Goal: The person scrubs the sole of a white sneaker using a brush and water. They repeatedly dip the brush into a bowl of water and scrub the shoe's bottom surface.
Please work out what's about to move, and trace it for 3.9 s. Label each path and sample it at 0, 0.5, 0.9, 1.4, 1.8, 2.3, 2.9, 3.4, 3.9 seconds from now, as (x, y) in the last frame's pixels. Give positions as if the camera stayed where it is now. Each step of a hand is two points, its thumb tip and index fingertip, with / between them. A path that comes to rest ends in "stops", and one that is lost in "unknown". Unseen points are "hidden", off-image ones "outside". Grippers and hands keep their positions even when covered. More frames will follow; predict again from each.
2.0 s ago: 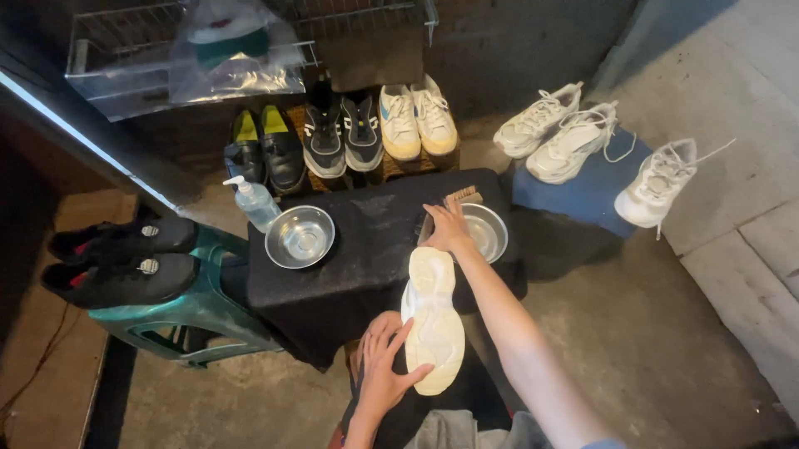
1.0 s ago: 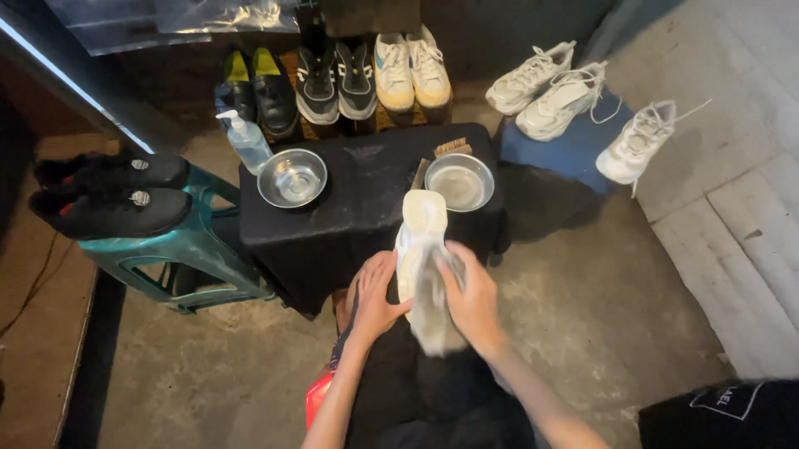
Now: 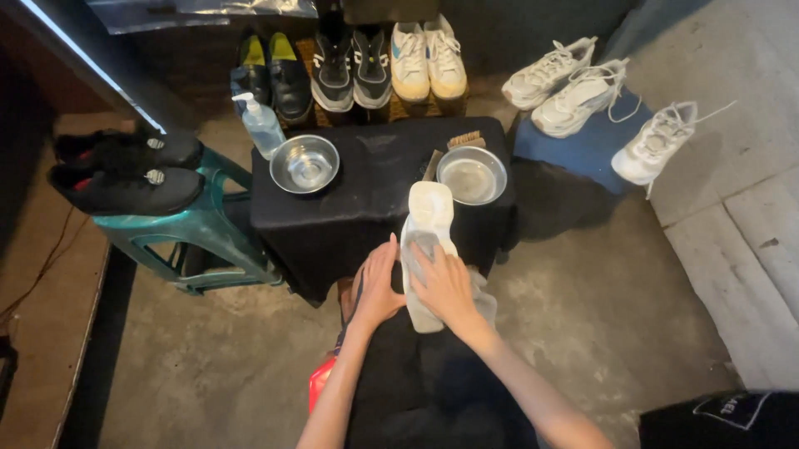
white sneaker with cream sole: (427, 232) (418, 246) (428, 246) (426, 244) (423, 247) (424, 250) (426, 251) (426, 250) (419, 235)
gray cloth: (432, 284) (431, 274) (444, 288) (436, 292) (443, 274) (455, 307) (466, 317) (448, 319) (427, 292)
left hand: (418, 298)/(391, 236) (421, 298)/(413, 246) (421, 298)/(416, 249) (421, 300)/(415, 250) (428, 299)/(414, 248) stops
right hand: (410, 273)/(412, 249) (420, 249)/(413, 230) (449, 259)/(460, 249) (437, 267)/(447, 249) (432, 252)/(442, 223) (444, 283)/(450, 265) (450, 281)/(452, 268) (445, 311)/(434, 281) (422, 274)/(424, 243)

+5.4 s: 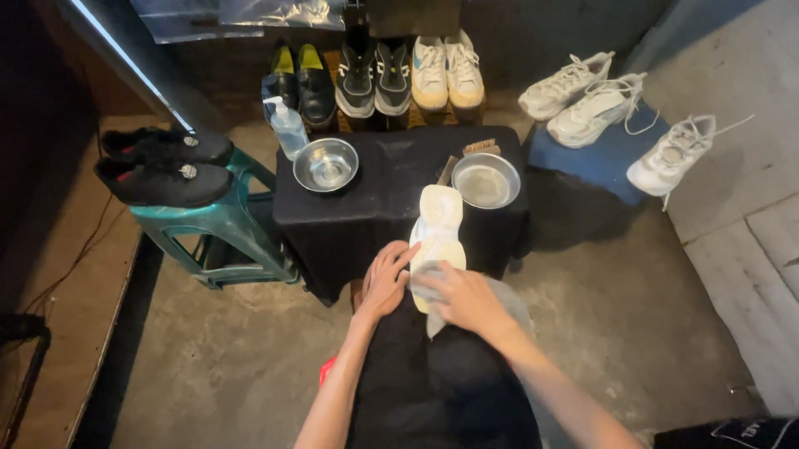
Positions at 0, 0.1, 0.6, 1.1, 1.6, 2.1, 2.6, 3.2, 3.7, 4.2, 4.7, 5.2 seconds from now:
white sneaker with cream sole: (438, 244) (438, 244) (440, 234) (442, 244) (439, 247) (439, 246) (432, 256) (438, 247) (434, 237) (419, 261) (428, 229) (428, 260)
gray cloth: (442, 302) (430, 303) (435, 285) (436, 301) (469, 309) (450, 305) (463, 271) (465, 330) (459, 348) stops
left hand: (410, 269)/(419, 247) (407, 269)/(418, 246) (418, 261)/(424, 243) (418, 254)/(422, 241) (418, 257)/(421, 242) (418, 262)/(420, 244) (421, 264)/(423, 245) (417, 265)/(419, 246) (405, 238)/(417, 245) (388, 206)/(384, 182) (433, 230)/(421, 191) (434, 229)/(417, 183)
right hand: (434, 305)/(417, 281) (423, 307)/(407, 284) (438, 283)/(427, 255) (431, 306)/(416, 280) (481, 307)/(474, 291) (448, 324)/(436, 293) (433, 219)/(430, 198) (423, 370)/(427, 331) (397, 274)/(455, 231) (482, 294)/(429, 229) (470, 211)/(490, 156) (437, 237)/(460, 195)

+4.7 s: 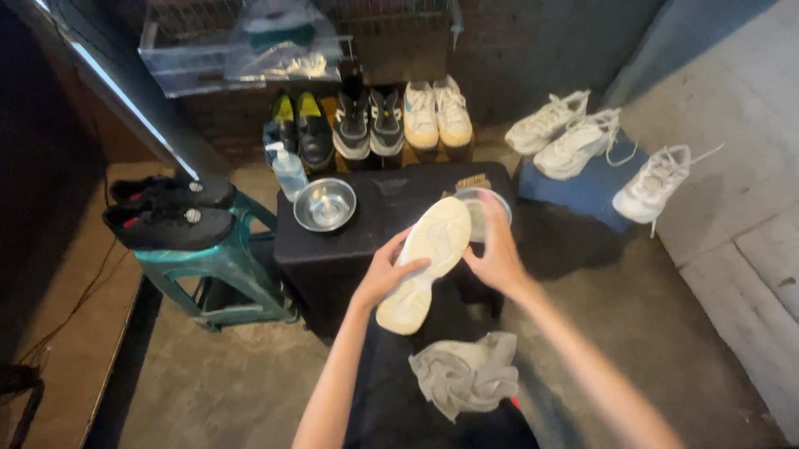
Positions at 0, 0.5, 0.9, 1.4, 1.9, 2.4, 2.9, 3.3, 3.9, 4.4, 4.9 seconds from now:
white sneaker with cream sole: (424, 263) (425, 293) (424, 297) (426, 299) (425, 300) (431, 301) (432, 300) (434, 300) (432, 298) stops
left hand: (429, 264)/(416, 227) (430, 263)/(412, 220) (431, 269)/(424, 233) (429, 273)/(419, 240) (429, 284)/(415, 252) (436, 282)/(413, 247) (434, 279)/(414, 247) (437, 284)/(417, 252) (431, 282)/(417, 253) (438, 281)/(432, 257) (422, 276)/(409, 248)
right hand: (464, 244)/(479, 191) (433, 270)/(453, 229) (427, 280)/(431, 244) (430, 282)/(437, 246) (424, 261)/(441, 222) (435, 253)/(448, 221) (440, 257)/(447, 232) (443, 280)/(459, 251) (442, 281)/(455, 256) (439, 278)/(446, 255) (443, 282)/(454, 255)

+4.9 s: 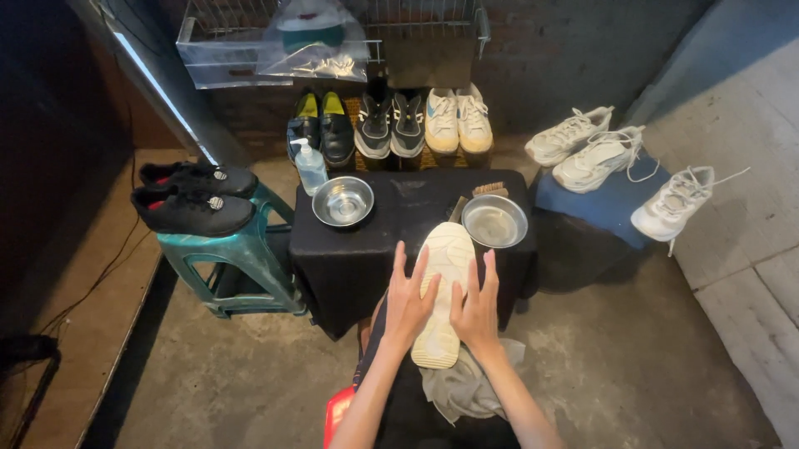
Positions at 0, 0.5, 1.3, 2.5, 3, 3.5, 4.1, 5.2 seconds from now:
white sneaker with cream sole: (442, 296) (436, 288) (443, 280) (448, 280) (454, 283) stops
dark scrub brush: (457, 208) (457, 208) (452, 213) (496, 217) (500, 218) (507, 215) (509, 221) (487, 260)
left hand: (436, 277)/(425, 247) (427, 286)/(423, 257) (446, 288)/(435, 257) (458, 294)/(442, 256) (463, 295)/(445, 255) (463, 296)/(447, 255) (464, 295)/(442, 253) (465, 299)/(433, 250)
right hand: (456, 284)/(470, 257) (457, 283)/(470, 257) (448, 230)/(456, 197) (480, 226)/(509, 200) (485, 227)/(511, 203) (490, 217)/(526, 197) (494, 231)/(522, 200) (466, 273)/(496, 242)

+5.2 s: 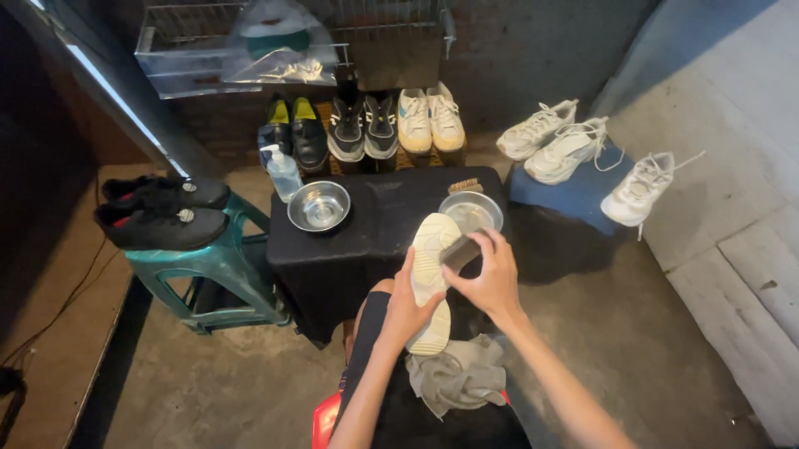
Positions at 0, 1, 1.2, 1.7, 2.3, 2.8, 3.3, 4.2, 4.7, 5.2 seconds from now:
white sneaker with cream sole: (431, 283) (428, 283) (430, 281) (433, 251) (427, 246) (426, 283) stops
dark scrub brush: (462, 253) (446, 257) (457, 253) (427, 264) (423, 271) (444, 256) (454, 244) (447, 232) (436, 237) (427, 250)
left hand: (444, 294)/(409, 248) (440, 293)/(411, 246) (440, 292)/(410, 245) (437, 288)/(410, 243) (438, 289)/(405, 243) (440, 291)/(407, 247) (441, 291)/(407, 243) (443, 291)/(397, 245) (440, 293)/(390, 248) (443, 291)/(405, 246)
right hand: (443, 268)/(470, 235) (426, 259)/(463, 245) (437, 258)/(471, 242) (406, 274)/(442, 250) (402, 287)/(430, 250) (427, 262)/(457, 237) (434, 250)/(466, 227) (425, 236)/(458, 216) (414, 242)/(445, 219) (411, 266)/(428, 224)

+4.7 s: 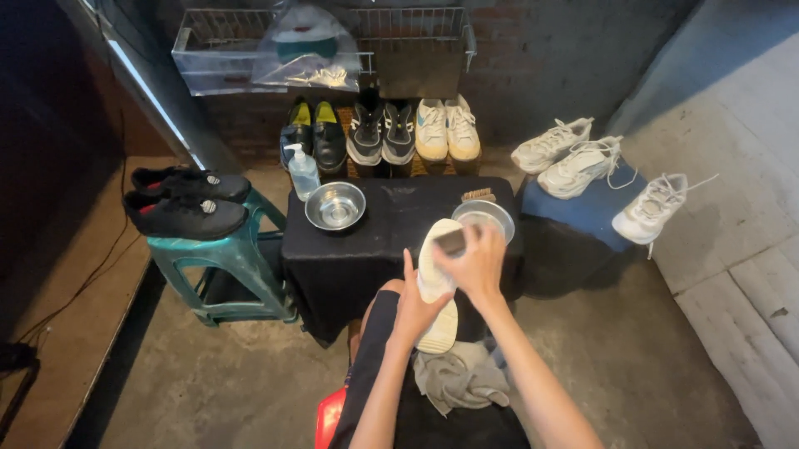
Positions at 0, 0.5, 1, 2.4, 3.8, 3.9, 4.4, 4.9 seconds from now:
dark scrub brush: (451, 242) (441, 254) (451, 240) (477, 228) (475, 227) (452, 239) (485, 226) (475, 228)
left hand: (451, 297)/(405, 250) (455, 296)/(419, 249) (457, 295)/(423, 250) (459, 297)/(433, 250) stops
right hand: (429, 246)/(460, 225) (425, 269)/(444, 229) (434, 248)/(456, 217) (456, 228)/(492, 221) (453, 229)/(488, 217) (431, 244)/(461, 220) (467, 227)/(500, 220) (452, 228)/(486, 218)

